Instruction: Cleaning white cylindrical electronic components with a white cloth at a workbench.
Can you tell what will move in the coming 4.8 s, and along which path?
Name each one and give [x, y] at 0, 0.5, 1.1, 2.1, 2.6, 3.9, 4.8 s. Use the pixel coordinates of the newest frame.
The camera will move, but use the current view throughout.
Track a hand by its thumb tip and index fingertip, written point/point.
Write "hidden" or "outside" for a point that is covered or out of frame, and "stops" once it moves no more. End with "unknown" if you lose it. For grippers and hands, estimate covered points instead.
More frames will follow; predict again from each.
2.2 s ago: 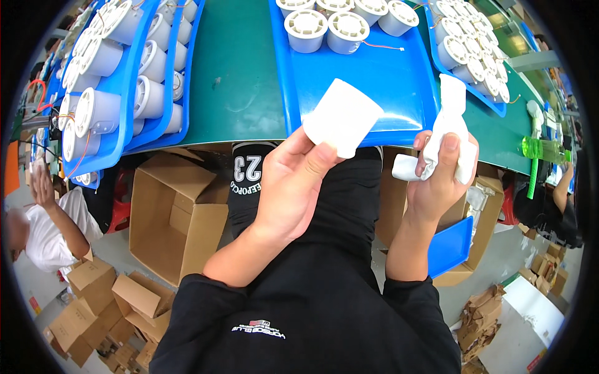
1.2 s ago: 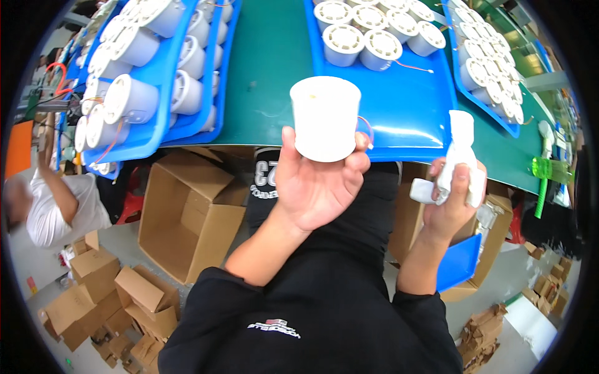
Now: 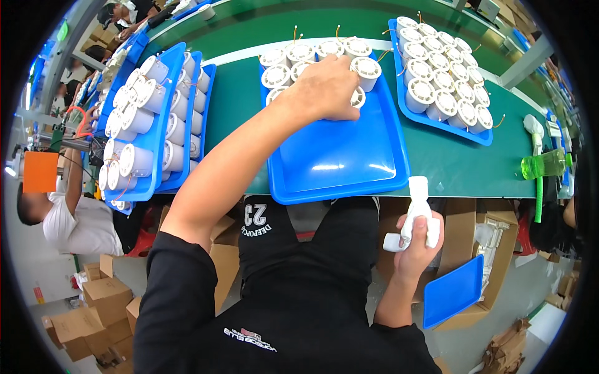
white cloth: [416, 215] [404, 209] [281, 196] [332, 214] [325, 225] [370, 213] [390, 212]
white cylindrical component: [137, 161] [128, 155] [116, 147] [304, 237] [308, 224] [284, 193] [313, 234]
left hand: [348, 107]/[352, 85] [172, 158]/[163, 120] [118, 165]/[110, 121] [290, 262]/[282, 215] [305, 237]/[294, 217] [280, 220]/[263, 180] [287, 249]/[294, 258]
right hand: [422, 216]/[419, 212] [409, 210]/[405, 203] [283, 198]/[287, 182] [316, 216]/[301, 193] [301, 241]/[316, 194] [389, 207]/[377, 191] [402, 206]/[391, 190]

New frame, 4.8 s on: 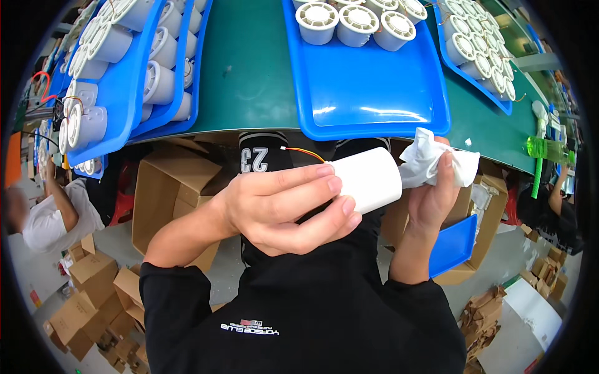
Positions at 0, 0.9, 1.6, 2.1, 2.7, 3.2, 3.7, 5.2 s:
white cloth: [434, 161] [421, 170] [421, 171] [422, 172] [427, 173] [426, 176] [433, 175] [368, 170]
white cylindrical component: [365, 180] [213, 88] [225, 82] [221, 124] [263, 265] [315, 273] [414, 112] [417, 32]
left hand: [330, 199]/[350, 212] [212, 106]/[259, 67] [216, 104]/[271, 63] [239, 117]/[278, 94] [203, 221]/[317, 253] [279, 263]/[345, 254] [396, 131]/[420, 85] [99, 132]/[101, 79]
right hand: [450, 157]/[435, 138] [443, 162]/[431, 144] [439, 164]/[431, 149] [437, 164]/[431, 149] [446, 168]/[433, 152] [441, 170]/[429, 156] [443, 171]/[435, 158] [408, 168]/[379, 142]

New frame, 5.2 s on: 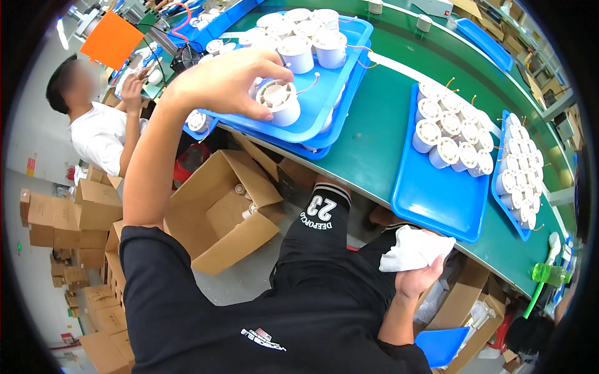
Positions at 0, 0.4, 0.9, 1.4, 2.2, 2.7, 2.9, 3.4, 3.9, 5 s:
white cloth: [416, 250] [440, 236] [437, 212] [442, 212] [475, 257] [420, 243] [419, 247] [465, 271] [451, 272] [439, 264]
white cylindrical component: [279, 103] [324, 57] [432, 192] [423, 227] [426, 196] [431, 206] [429, 207] [420, 197] [421, 196] [398, 184]
left hand: [262, 113]/[287, 77] [304, 87]/[315, 37] [428, 214]/[429, 177] [419, 234]/[425, 205] [404, 190]/[420, 196] [416, 213]/[423, 202] [416, 214]/[423, 203] [393, 187]/[414, 197] [391, 185]/[425, 206] [396, 193]/[426, 200]
right hand: [442, 256]/[430, 233] [440, 251]/[447, 223] [406, 235]/[429, 214] [459, 225]/[448, 199] [493, 268]/[497, 247] [413, 241]/[427, 224] [413, 242]/[428, 232] [466, 275]/[474, 270] [458, 277]/[465, 253] [438, 261]/[450, 250]

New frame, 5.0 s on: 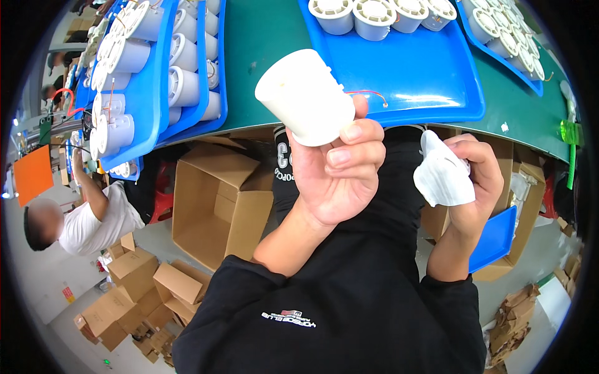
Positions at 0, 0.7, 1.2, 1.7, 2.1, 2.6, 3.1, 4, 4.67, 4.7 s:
white cloth: [443, 174] [398, 167] [472, 90] [445, 197] [426, 213] [463, 173] [487, 171] [480, 243] [457, 194] [459, 192]
white cylindrical component: [305, 97] [344, 124] [402, 159] [389, 168] [393, 183] [393, 179] [451, 196] [452, 221] [458, 250] [458, 248]
left hand: [315, 108]/[363, 94] [329, 113]/[376, 107] [381, 192]/[371, 122] [359, 194]/[376, 198] [363, 216]/[386, 223] [374, 211]/[371, 208] [397, 178]/[440, 230] [422, 207]/[448, 253] [425, 224]/[441, 280] [425, 223]/[441, 278]
right hand: [440, 169]/[450, 147] [374, 151]/[399, 131] [478, 80]/[488, 68] [416, 225]/[445, 209] [400, 221]/[422, 203] [457, 163]/[475, 152] [485, 163]/[497, 155] [456, 247]/[461, 223] [453, 216]/[453, 188] [455, 213]/[453, 186]

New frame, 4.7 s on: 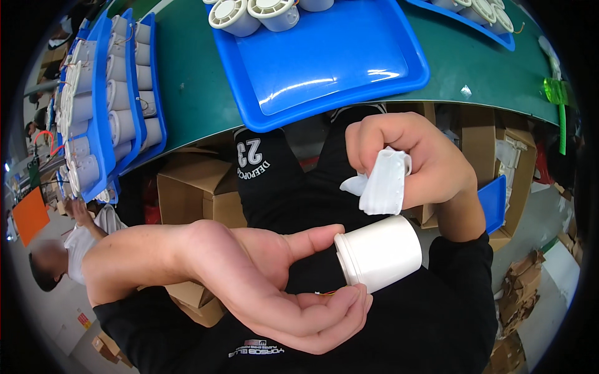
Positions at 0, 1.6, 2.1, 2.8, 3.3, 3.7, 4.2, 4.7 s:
white cloth: [383, 182] [419, 204] [395, 165] [206, 179] [329, 189] [324, 190] [328, 199] [303, 150]
white cylindrical component: [379, 253] [240, 42] stops
white cylindrical component: hidden hidden [93, 163] [178, 179] [296, 191] [296, 194] [296, 196] [277, 170]
left hand: [337, 225]/[362, 286] [77, 177]/[66, 152] [92, 170]/[82, 146] [190, 206]/[136, 149] [283, 215]/[277, 176] [283, 227]/[280, 188] [281, 227]/[280, 187] [270, 202]/[250, 157]
right hand: [378, 208]/[374, 176] [423, 184]/[423, 165] [438, 154]/[424, 132] [228, 228]/[202, 143] [317, 169]/[305, 147] [317, 175]/[299, 165] [315, 172]/[295, 165] [294, 155]/[288, 122]

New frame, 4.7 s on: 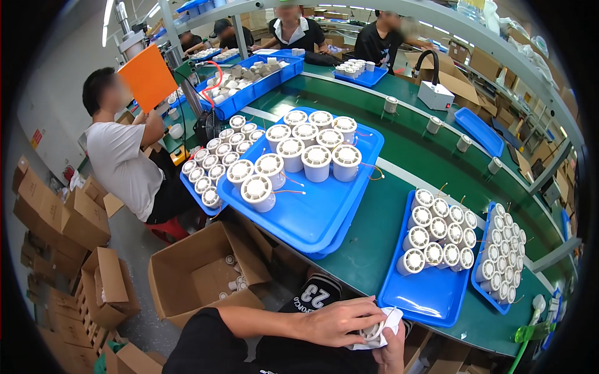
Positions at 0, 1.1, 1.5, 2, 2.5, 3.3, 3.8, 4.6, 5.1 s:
white cloth: [386, 327] [414, 330] [415, 334] [449, 333] [440, 334] [423, 325] [408, 331] [424, 324] [433, 330]
white cylindrical component: [374, 329] [394, 331] [391, 339] [391, 292] [397, 291] [402, 308] [402, 316] [403, 317] [397, 316]
left hand: [363, 341]/[386, 318] [390, 325]/[403, 317] [383, 329]/[395, 331] [372, 284]/[389, 283] [384, 293]/[388, 279] [393, 324]/[393, 290] [390, 333]/[395, 301] [390, 333]/[394, 299] [381, 333]/[390, 301]
right hand: [388, 328]/[383, 309] [402, 346]/[429, 318] [400, 351]/[422, 325] [467, 333]/[462, 322] [453, 332]/[451, 324] [399, 330]/[414, 317] [397, 343]/[404, 321] [416, 327]/[422, 309] [420, 330]/[435, 319]

